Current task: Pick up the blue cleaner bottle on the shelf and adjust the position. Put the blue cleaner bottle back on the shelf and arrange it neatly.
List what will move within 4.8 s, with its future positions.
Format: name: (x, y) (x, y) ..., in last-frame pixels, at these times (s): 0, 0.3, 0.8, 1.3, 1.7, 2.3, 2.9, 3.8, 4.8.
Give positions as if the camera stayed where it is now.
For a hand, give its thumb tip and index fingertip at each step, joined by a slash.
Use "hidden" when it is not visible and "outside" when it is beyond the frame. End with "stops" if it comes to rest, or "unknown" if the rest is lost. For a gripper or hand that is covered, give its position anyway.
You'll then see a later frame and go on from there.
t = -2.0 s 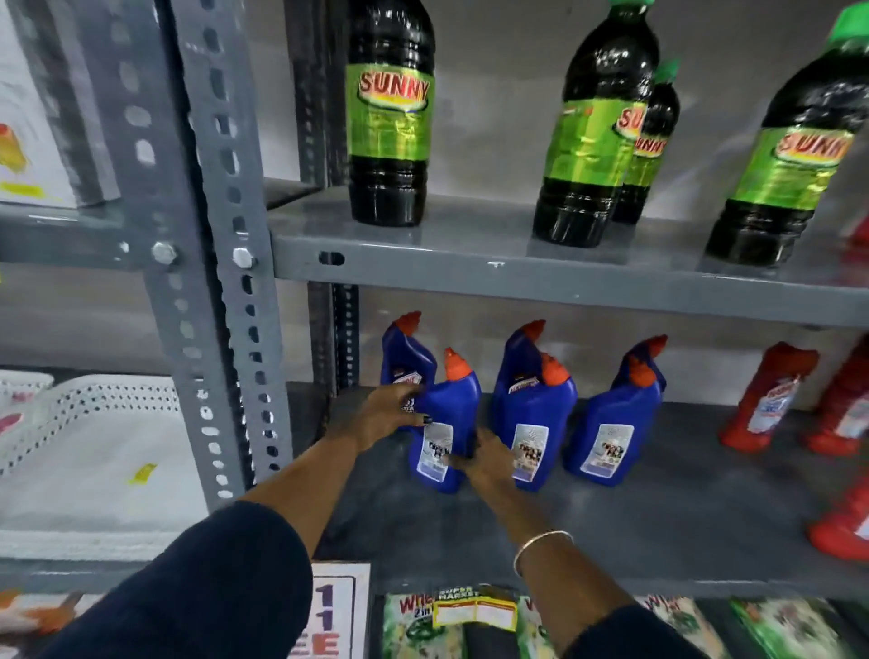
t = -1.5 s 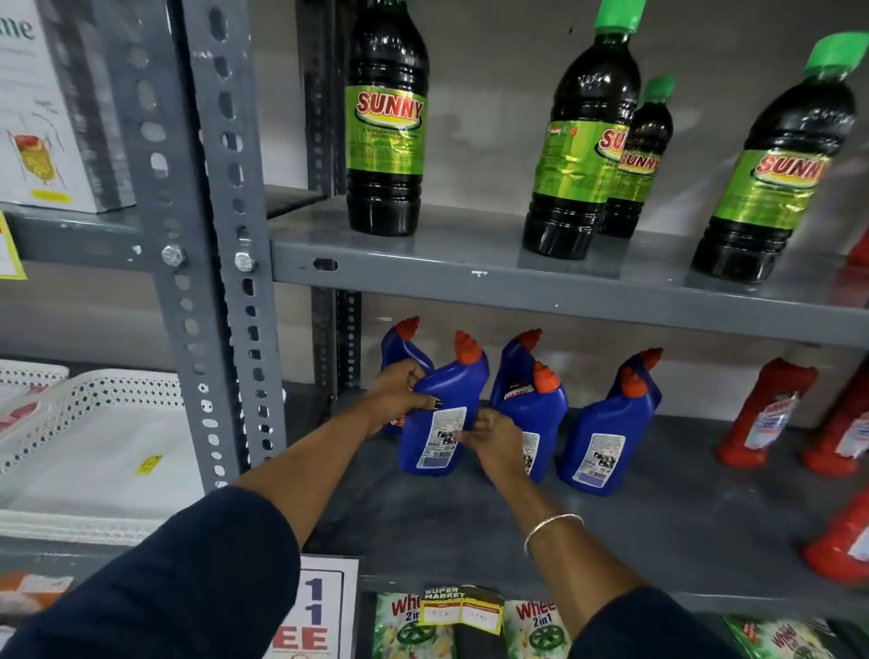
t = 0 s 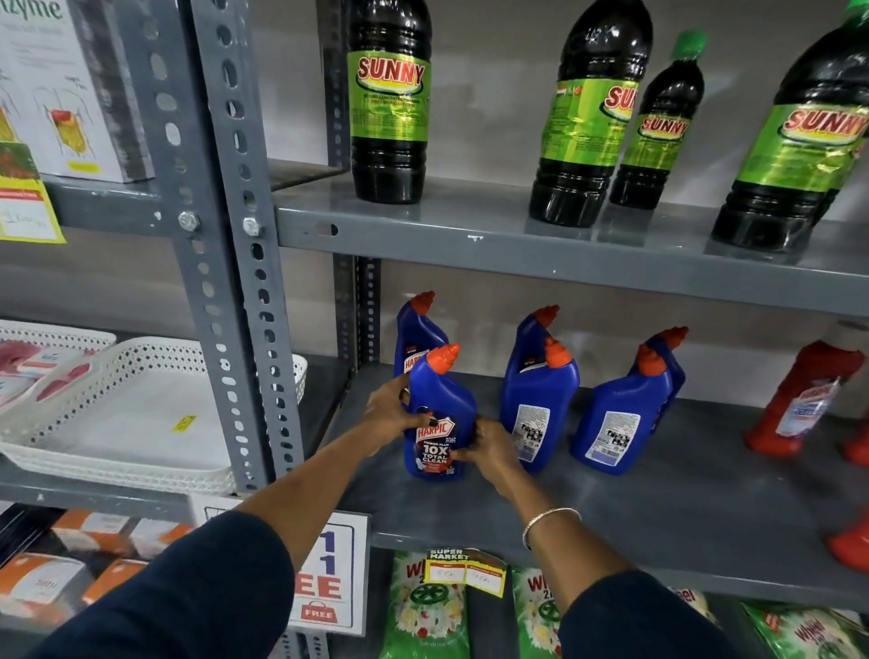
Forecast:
blue Harpic cleaner bottle: (538, 410) (538, 410) (538, 410) (540, 407) (558, 388) (557, 392) (547, 421) stops
blue Harpic cleaner bottle: (621, 417) (621, 417) (621, 417) (621, 417) (621, 417) (621, 417) (621, 417) (619, 419) (650, 386)
left hand: (434, 424)/(424, 384) (448, 397)/(425, 358) (542, 362)/(533, 326) (539, 403)/(535, 374) (568, 373)/(538, 356) (551, 357)/(530, 337) (547, 415)/(535, 386) (641, 379)/(624, 332) (687, 367)/(660, 368)
right hand: (446, 463)/(452, 430) (484, 456)/(487, 435) (543, 446)/(561, 429) (540, 443)/(548, 422) (537, 422)/(579, 382) (546, 424)/(564, 391) (555, 455)/(558, 423) (632, 457)/(645, 433) (628, 440)/(668, 407)

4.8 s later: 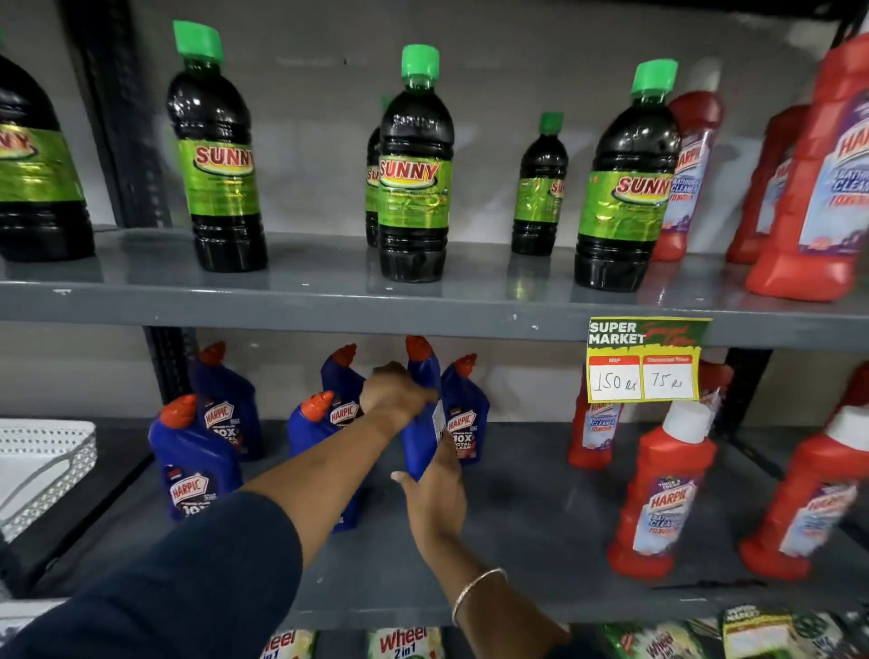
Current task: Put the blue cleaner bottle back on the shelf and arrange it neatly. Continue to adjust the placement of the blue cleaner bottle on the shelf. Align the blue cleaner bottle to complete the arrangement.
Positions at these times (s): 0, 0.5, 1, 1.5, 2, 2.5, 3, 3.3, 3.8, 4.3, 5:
blue Harpic cleaner bottle: (197, 473) (197, 473) (197, 473) (197, 473) (197, 473) (197, 473) (197, 473) (197, 473) (197, 473) (201, 473) (170, 512)
blue Harpic cleaner bottle: (322, 459) (322, 459) (322, 459) (322, 459) (322, 459) (322, 459) (324, 470) (321, 497) stops
blue Harpic cleaner bottle: (424, 414) (426, 434) (426, 459) (428, 460) (437, 492) stops
left hand: (438, 393)/(410, 397) (418, 431)/(413, 414) (423, 463)/(411, 436) (415, 477)/(408, 467) (424, 516)/(410, 503) (312, 487)/(295, 465) (299, 483)/(297, 472) (294, 511)/(289, 492) (191, 496)/(166, 470) (182, 464)/(180, 452) (143, 508)/(154, 475)
right hand: (395, 472)/(441, 433) (429, 483)/(426, 448) (448, 501)/(446, 469) (433, 500)/(443, 474) (439, 538)/(454, 511) (359, 529)/(368, 506) (330, 505)/(352, 488) (327, 532)/(352, 512) (237, 570)/(246, 557) (208, 499)/(233, 488) (174, 554)/(215, 526)

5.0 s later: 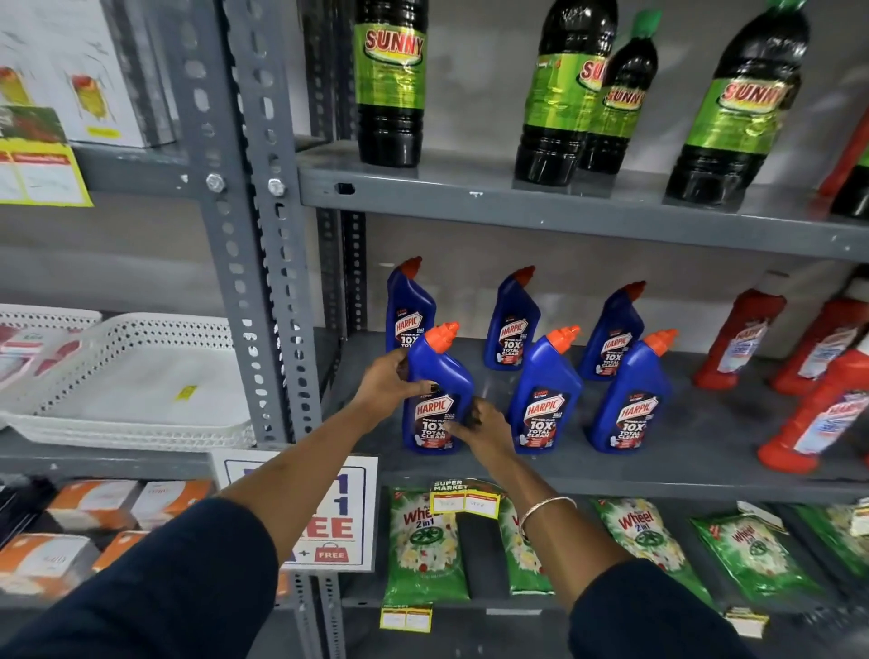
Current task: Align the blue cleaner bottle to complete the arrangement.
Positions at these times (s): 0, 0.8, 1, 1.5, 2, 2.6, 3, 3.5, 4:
blue Harpic cleaner bottle: (436, 395) (411, 392) stops
blue Harpic cleaner bottle: (631, 399) (631, 399) (631, 399) (631, 399) (631, 399) (631, 399) (631, 399) (629, 398) (654, 404)
left hand: (431, 389)/(423, 364) (406, 380)/(400, 356) (403, 379)/(398, 356) (429, 345)/(387, 287) (544, 384)/(531, 355) (543, 391)/(529, 367) (631, 371)/(602, 317) (641, 383)/(625, 355) (666, 391)/(647, 362)
right hand: (440, 427)/(456, 411) (416, 424)/(432, 407) (413, 424)/(430, 406) (484, 407)/(508, 405) (554, 424)/(561, 405) (559, 424)/(562, 407) (646, 418)/(663, 408) (642, 426)/(646, 407) (673, 436)/(672, 418)

